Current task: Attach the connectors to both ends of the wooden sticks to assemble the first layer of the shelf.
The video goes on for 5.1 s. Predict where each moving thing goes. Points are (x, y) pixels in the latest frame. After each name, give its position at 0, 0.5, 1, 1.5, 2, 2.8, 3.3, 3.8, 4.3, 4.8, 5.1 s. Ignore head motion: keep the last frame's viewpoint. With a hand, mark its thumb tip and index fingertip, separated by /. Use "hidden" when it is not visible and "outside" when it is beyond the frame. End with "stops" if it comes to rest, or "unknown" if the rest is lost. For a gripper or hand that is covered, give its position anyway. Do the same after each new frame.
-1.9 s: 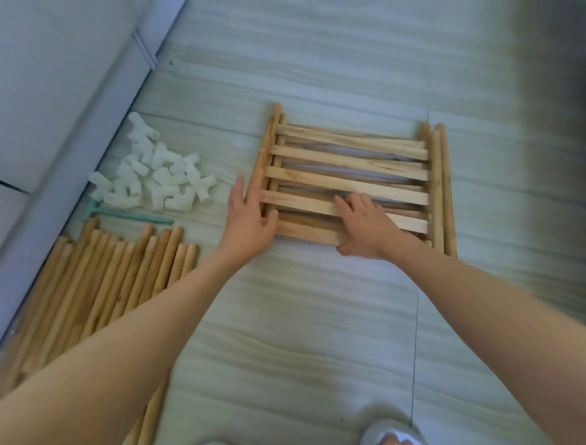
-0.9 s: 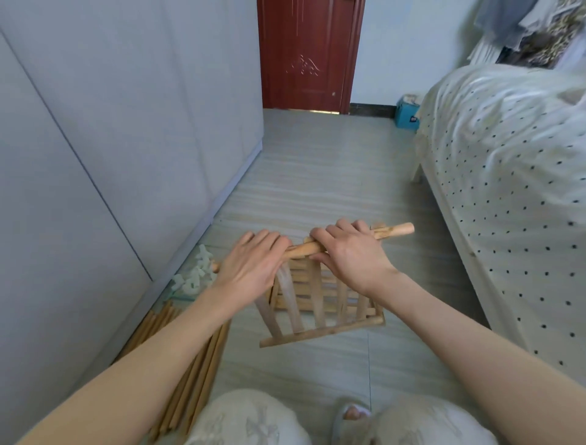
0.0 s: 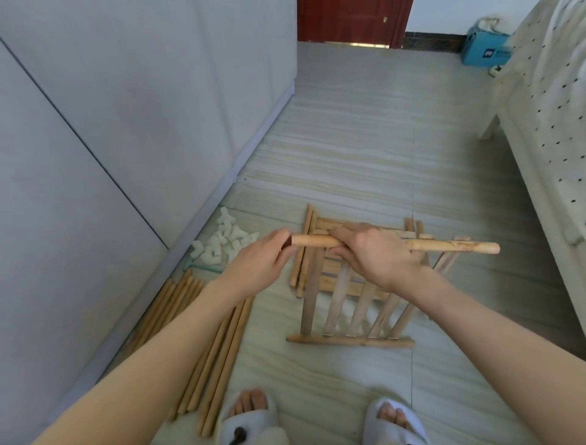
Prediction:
slatted wooden shelf panel: (363, 295) (352, 265) (350, 254) (352, 259) (361, 305) (376, 314) stops
white plastic connector: (248, 258) (248, 258) (245, 251) (262, 246) (251, 254) (287, 267) (276, 263) (268, 259) (270, 256) (278, 257) (282, 258)
left hand: (296, 244)/(292, 243) (247, 279)/(247, 261) (248, 264)/(252, 254) (258, 242)/(261, 240) (240, 230)/(259, 240) (279, 253)/(277, 261) (267, 251)/(264, 262) (261, 255)/(261, 254) (262, 256)/(269, 262) (273, 246)/(288, 245) (280, 260)/(289, 245)
right hand: (326, 242)/(326, 228) (318, 220)/(330, 223) (314, 216)/(328, 220) (315, 217)/(327, 220) (311, 269)/(319, 257) (328, 271)/(337, 261) stops

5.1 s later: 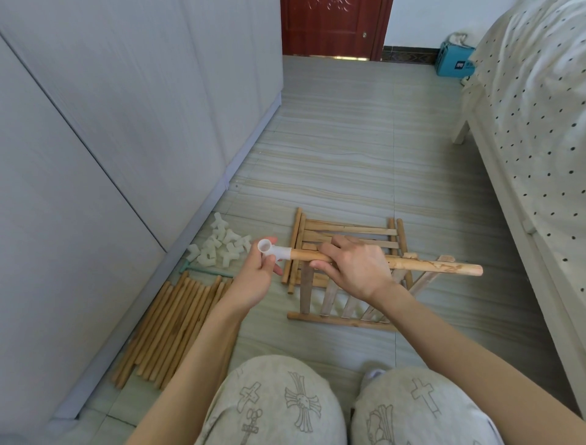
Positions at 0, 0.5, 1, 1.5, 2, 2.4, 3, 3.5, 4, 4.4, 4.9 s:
slatted wooden shelf panel: (355, 295) (356, 289) (353, 284) (351, 284) (351, 284) (350, 277) (348, 276) (348, 278) (352, 274) (354, 266) (324, 235)
white plastic connector: (272, 250) (273, 249) (278, 254) (278, 250) (279, 246) (280, 248) (283, 250) (283, 253) (290, 225) (308, 195) (347, 135)
left hand: (271, 252)/(278, 238) (285, 234)/(285, 246) (294, 240)/(292, 240) (289, 240)/(289, 248) (295, 239)/(291, 248) (277, 206)/(310, 233) (296, 228)/(298, 237) (298, 238)/(301, 242) (278, 254)/(287, 250) (276, 255)/(278, 244) (271, 189)/(281, 185)
right hand: (311, 260)/(319, 250) (309, 262)/(321, 250) (313, 263)/(330, 262) (309, 262)/(325, 258) (311, 261)/(329, 258) (310, 252)/(322, 246) (318, 261)/(332, 251) (314, 263)/(330, 254) (315, 237)/(332, 231) (330, 215)/(346, 221) (350, 174)/(351, 191)

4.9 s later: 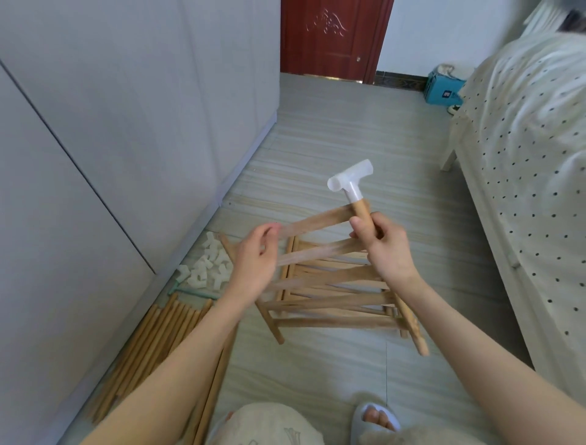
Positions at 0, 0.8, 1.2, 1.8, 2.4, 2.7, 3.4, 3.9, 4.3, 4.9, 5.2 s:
slatted wooden shelf panel: (325, 275) (354, 321) (335, 330) (344, 327) (344, 296) (342, 293) (344, 280) (347, 290) (354, 321) (367, 348) (371, 345)
white plastic connector: (351, 179) (310, 169) (292, 176) (295, 192) (289, 237) (289, 237) (300, 227) (294, 237) (282, 267) (279, 291) (282, 283)
white plastic connector: (245, 272) (245, 272) (245, 272) (245, 272) (245, 272) (245, 272) (248, 273) (255, 266) (301, 247) (350, 278) (375, 270)
left hand: (274, 227)/(283, 222) (310, 176)/(325, 155) (288, 181)/(307, 177) (298, 196)/(307, 193) (259, 288)/(262, 278) (249, 305)/(251, 296) (247, 275)/(240, 268) (251, 265)/(256, 257) (295, 245)/(301, 233) (346, 279)/(353, 257) (351, 283)/(355, 257)
right hand: (351, 216)/(352, 232) (342, 193)/(347, 207) (326, 200)/(334, 212) (326, 212)/(340, 218) (314, 245)/(326, 240) (313, 245)/(327, 243) (320, 232)/(333, 233) (320, 245)/(328, 239) (333, 275)/(328, 259) (365, 279)/(355, 273) (388, 276)/(384, 263)

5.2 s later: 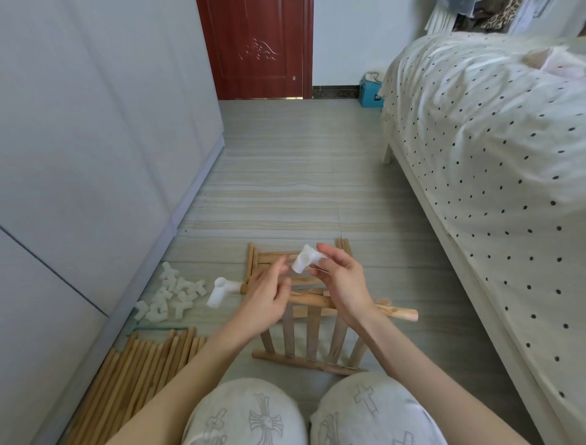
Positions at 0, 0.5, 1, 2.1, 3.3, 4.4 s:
slatted wooden shelf panel: (313, 328) (316, 319) (317, 320) (316, 320) (315, 311) (315, 313)
white plastic connector: (222, 290) (225, 284) (225, 283) (225, 285) (224, 281) (226, 277)
white plastic connector: (307, 258) (401, 268) (435, 318) (427, 290) (408, 290) (416, 310)
left hand: (288, 275)/(290, 251) (308, 278)/(306, 272) (305, 279)/(305, 272) (305, 281)/(305, 274) (299, 285)/(295, 281) (310, 286)/(293, 290)
right hand: (319, 261)/(313, 249) (413, 256)/(398, 251) (436, 302)/(424, 301) (418, 294)/(424, 281) (412, 276)/(398, 278) (409, 249)/(365, 290)

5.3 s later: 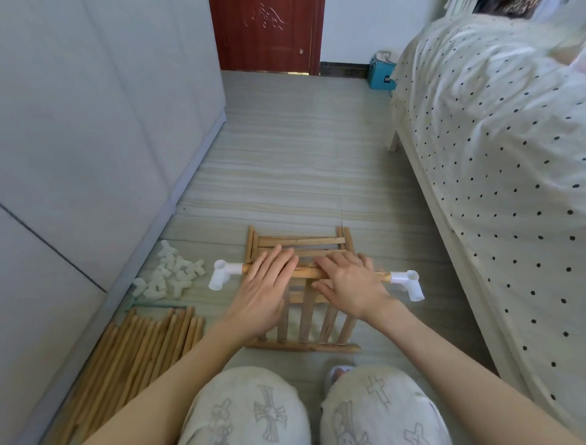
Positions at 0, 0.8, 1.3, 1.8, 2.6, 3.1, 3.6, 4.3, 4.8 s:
slatted wooden shelf panel: (308, 310) (284, 267) (281, 275) (269, 282) (275, 289) (273, 286) (274, 279) stops
white plastic connector: (223, 273) (277, 163) (227, 197) (206, 233) (215, 241) (213, 240) (241, 210) (253, 204) (245, 204)
white plastic connector: (408, 283) (387, 287) (369, 230) (325, 225) (326, 232) (326, 231) (338, 238) (320, 254) (333, 241)
round wooden stick: hidden hidden hidden (180, 389) (185, 378) (184, 298) (209, 260) (219, 253) (216, 252)
left hand: (274, 286)/(295, 249) (213, 255)/(214, 252) (223, 281)/(231, 290) (203, 315)/(209, 312) (203, 336)/(190, 332) (201, 274)/(204, 273) (223, 244)/(229, 242) (240, 225)/(240, 238) (234, 220)/(240, 235)
right hand: (314, 277)/(314, 252) (323, 212)/(315, 202) (274, 201)/(269, 197) (250, 226)/(246, 223) (255, 234)/(250, 230) (235, 237)/(246, 231) (261, 219)/(265, 217) (258, 200)/(247, 203) (251, 197)/(238, 197)

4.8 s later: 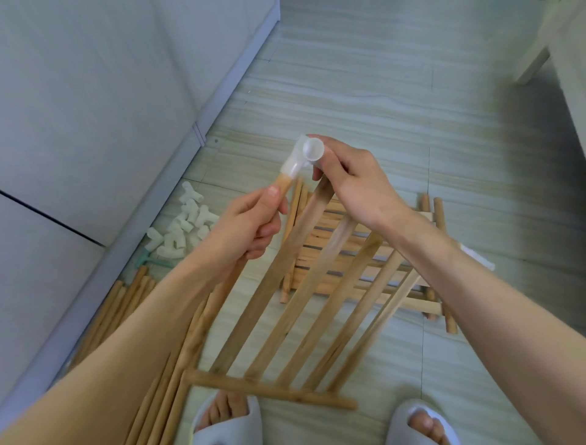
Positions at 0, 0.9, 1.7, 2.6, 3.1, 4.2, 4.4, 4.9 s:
slatted wooden shelf panel: (334, 298) (347, 295) (328, 273) (338, 319) (332, 340) (350, 272) (352, 274) (358, 295)
white plastic connector: (303, 153) (289, 177) (494, 186) (514, 277) (566, 338) hidden hidden (551, 286)
white plastic connector: (476, 258) (498, 262) (417, 330) (429, 392) (428, 425) (377, 343) (373, 347) hidden
round wooden stick: (236, 268) (249, 263) (320, 204) (342, 285) (333, 337) (350, 228) (352, 224) (370, 250)
left hand: (279, 184)/(287, 212) (256, 255)/(263, 237) (175, 179)/(200, 210) (189, 217)/(201, 249) (153, 244)/(200, 261) (197, 260)/(188, 246) (210, 251)/(193, 246) (189, 245)/(190, 231)
right hand: (315, 141)/(291, 139) (302, 175)/(298, 171) (483, 195)/(468, 191) (493, 287)/(488, 293) (333, 321)/(344, 350) (293, 249)/(286, 238) (297, 246)/(290, 237) (298, 270)/(284, 257)

